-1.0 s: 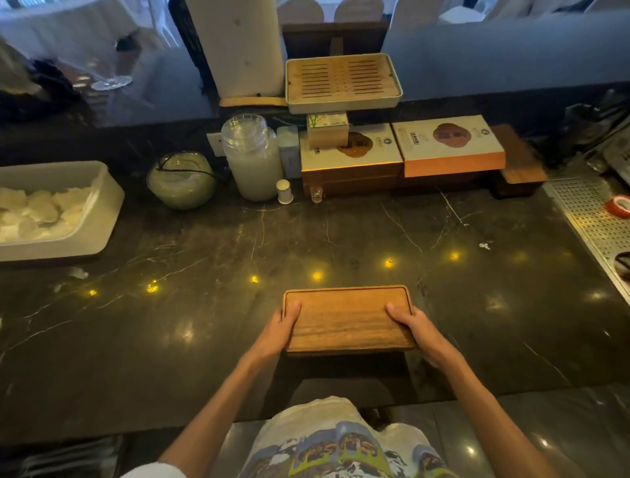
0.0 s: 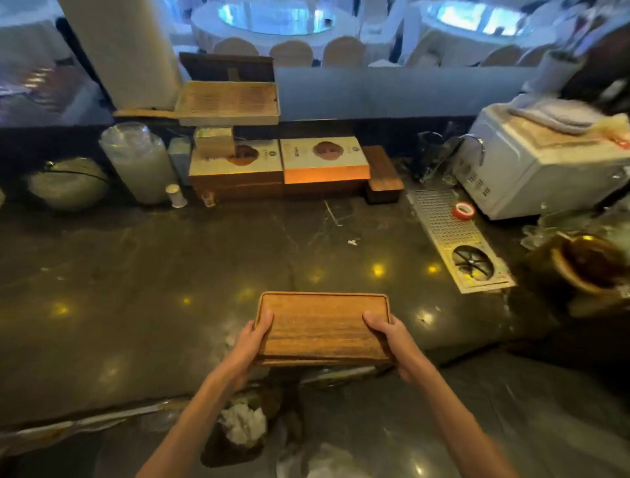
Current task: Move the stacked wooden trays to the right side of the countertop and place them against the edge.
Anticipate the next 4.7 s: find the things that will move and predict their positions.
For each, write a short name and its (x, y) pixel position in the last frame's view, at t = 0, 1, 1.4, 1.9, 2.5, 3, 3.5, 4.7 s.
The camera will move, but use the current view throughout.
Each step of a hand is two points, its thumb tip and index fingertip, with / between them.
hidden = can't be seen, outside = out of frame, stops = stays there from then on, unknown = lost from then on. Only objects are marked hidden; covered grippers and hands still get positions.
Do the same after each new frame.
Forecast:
stack of rectangular wooden trays: (324, 327) (423, 191) (412, 175) (389, 161) (382, 162) stops
left hand: (273, 312)/(276, 323) (428, 189)/(401, 196) (418, 168)/(391, 171) (386, 174)/(372, 170) (384, 175)/(368, 174) (374, 173)/(374, 176) (371, 174)/(373, 174) (374, 176)/(374, 180)
right hand: (365, 315)/(363, 316) (451, 196)/(448, 200) (422, 159)/(416, 162) (393, 153)/(393, 156) (386, 156)/(391, 156) (386, 150)/(386, 150) (399, 157)/(387, 159) (405, 156)/(402, 162)

